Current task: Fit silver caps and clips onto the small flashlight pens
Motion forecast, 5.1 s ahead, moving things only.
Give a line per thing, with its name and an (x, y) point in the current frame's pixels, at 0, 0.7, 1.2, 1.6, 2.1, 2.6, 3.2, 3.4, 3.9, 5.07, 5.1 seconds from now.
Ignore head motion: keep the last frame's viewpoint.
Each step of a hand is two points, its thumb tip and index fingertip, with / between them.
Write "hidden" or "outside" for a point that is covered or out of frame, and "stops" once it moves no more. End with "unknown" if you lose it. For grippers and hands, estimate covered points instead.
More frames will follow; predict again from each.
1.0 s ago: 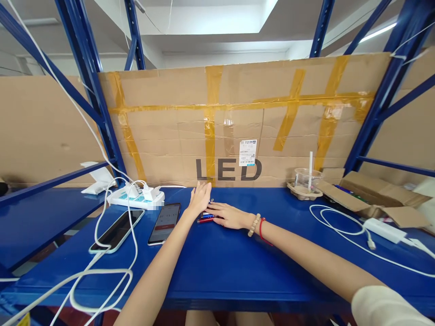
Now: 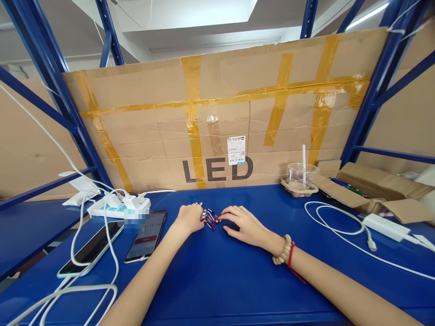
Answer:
red flashlight pen barrel: (209, 225) (218, 215) (224, 215) (226, 215) (226, 213) (223, 215) (225, 217) (226, 216) (226, 212) (227, 217) (227, 216)
dark red pen section with silver clip: hidden (226, 213) (231, 210) (233, 212) (234, 209) (234, 214) (234, 220) (235, 219) (232, 206) (247, 206) (247, 206)
blue flashlight pen: (209, 218) (200, 220) (193, 221) stops
bunch of black, red and silver pens: (207, 215) (195, 213) stops
left hand: (201, 222)/(201, 221) (222, 215)/(221, 213) (228, 215)/(228, 213) (226, 214)/(226, 213) (223, 212)/(226, 208) (227, 212)/(222, 219) (224, 212)/(224, 221) (224, 213)/(224, 222) (228, 212)/(229, 216) (232, 218)/(231, 221) (230, 217)/(230, 220)
right hand: (225, 226)/(218, 221) (225, 223)/(223, 215) (231, 214)/(224, 206) (235, 207)/(227, 204) (231, 211)/(227, 207) (230, 215)/(223, 208) (228, 222)/(226, 223) (229, 220)/(228, 224) (233, 208)/(228, 206) (243, 206)/(238, 205) (243, 206)/(238, 206)

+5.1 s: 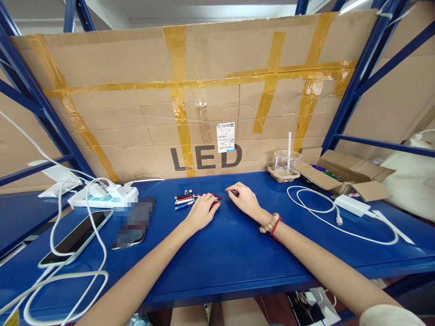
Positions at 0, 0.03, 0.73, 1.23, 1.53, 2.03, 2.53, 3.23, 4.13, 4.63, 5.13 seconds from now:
dark red pen section with silver clip: (234, 191) (234, 191) (223, 195) (233, 193) (237, 190) (231, 194) (229, 198) (225, 196) (225, 199) (218, 198) (218, 198)
bunch of black, red and silver pens: (184, 199) (184, 199) (184, 199) (184, 199) (184, 199) (181, 199) (183, 200) (181, 200) (194, 199) stops
left hand: (219, 203)/(218, 205) (218, 202)/(217, 205) (218, 201)/(219, 204) (220, 205)/(221, 202) (219, 203)/(221, 199) (206, 195)/(205, 195) (198, 202)/(198, 199) (212, 196)/(213, 197) (198, 202)/(198, 197) (187, 204)/(191, 197) (191, 201)/(192, 196)
right hand: (230, 192)/(225, 191) (230, 192)/(225, 191) (219, 194)/(219, 199) (227, 192)/(226, 193) (235, 190)/(232, 191) (228, 193)/(223, 195) (225, 196)/(223, 202) (220, 201)/(215, 195) (221, 199)/(221, 201) (221, 204)/(222, 208) (219, 203)/(216, 198)

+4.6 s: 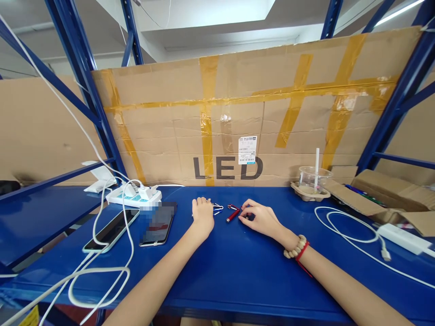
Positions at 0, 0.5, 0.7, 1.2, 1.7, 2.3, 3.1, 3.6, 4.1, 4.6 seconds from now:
bunch of black, red and silver pens: (215, 207) (217, 207) (217, 207) (201, 207) stops
left hand: (207, 212)/(211, 205) (211, 209)/(212, 204) (215, 204)/(215, 203) (220, 209)/(222, 207) (228, 210)/(235, 212) (228, 211)/(235, 210) (234, 214)/(239, 209) (237, 211)/(245, 202) (238, 208)/(240, 198) (234, 204)/(239, 202)
right hand: (241, 216)/(242, 220) (240, 215)/(236, 209) (239, 218)/(236, 213) (239, 212)/(236, 212) (237, 216)/(234, 215) (236, 219)/(231, 215) (239, 211)/(235, 213) (244, 204)/(240, 203) (244, 205)/(237, 203) (240, 209)/(234, 203)

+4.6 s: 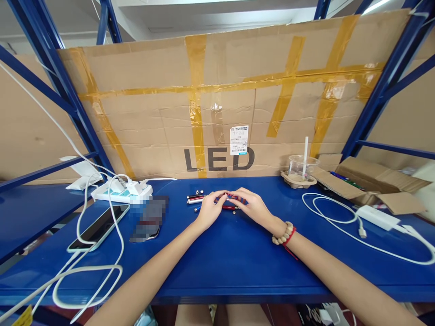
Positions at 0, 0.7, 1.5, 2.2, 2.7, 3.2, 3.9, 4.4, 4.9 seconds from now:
left hand: (226, 194)/(231, 192) (226, 194)/(230, 191) (222, 201)/(227, 198) (224, 202)/(223, 202) (223, 196)/(225, 193) (221, 191)/(224, 190) (224, 196)/(228, 193) (225, 197)/(229, 194) (227, 199)/(230, 196)
right hand: (232, 199)/(227, 194) (234, 197)/(227, 191) (229, 206)/(224, 201) (230, 204)/(224, 197) (231, 200)/(225, 194) (231, 200)/(225, 196) (229, 203)/(226, 205) (231, 202)/(228, 204) (228, 205)/(227, 207)

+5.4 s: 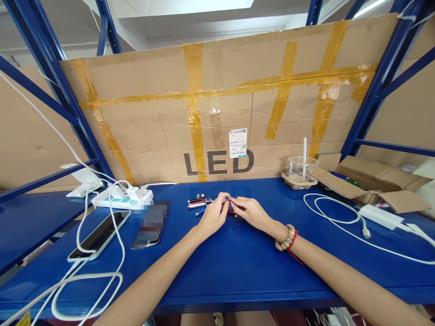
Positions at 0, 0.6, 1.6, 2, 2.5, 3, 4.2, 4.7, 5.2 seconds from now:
dark red pen section with silver clip: (235, 204) (234, 200) (234, 199) (233, 199) (245, 193) (241, 201) hidden hidden hidden
blue flashlight pen: (200, 213) (200, 213) (200, 213) (200, 213) (200, 213) (200, 213) (217, 195) (230, 203) (233, 198)
left hand: (229, 202)/(232, 200) (235, 203)/(226, 196) (235, 202)/(227, 195) (239, 205)/(231, 198) (233, 203)/(230, 203) (232, 206)/(230, 200) (218, 197)/(219, 195) (227, 200)/(231, 198) (225, 198)/(229, 193)
right hand: (231, 205)/(229, 209) (234, 201)/(227, 201) (234, 200)/(229, 203) (234, 200)/(228, 203) (244, 192)/(239, 189) (246, 195)/(240, 192) (235, 199)/(233, 196) (230, 209)/(229, 206) (233, 202)/(228, 196)

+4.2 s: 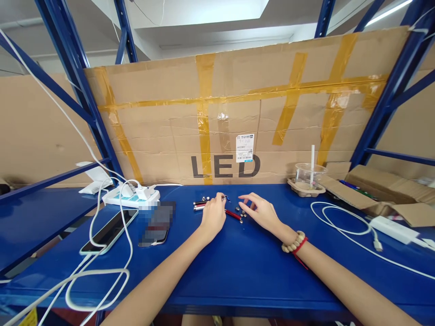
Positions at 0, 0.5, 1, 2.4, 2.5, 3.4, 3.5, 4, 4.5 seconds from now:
blue flashlight pen: (224, 198) (237, 207) (240, 202) (236, 206) (236, 205) (237, 204) (238, 204) (236, 206) (234, 207)
left hand: (224, 200)/(224, 198) (233, 204)/(237, 202) (231, 201)/(235, 197) (232, 203)/(233, 209) (232, 202)/(233, 209) (236, 205)/(239, 208) (237, 206)/(240, 209) (236, 206)/(238, 212) (238, 205)/(240, 204)
right hand: (241, 203)/(238, 200) (236, 213)/(235, 210) (239, 205)/(234, 199) (237, 211)/(230, 204) (237, 210)/(230, 203) (242, 203)/(234, 195) (242, 203)/(234, 195) (241, 202)/(233, 196) (242, 200)/(235, 193)

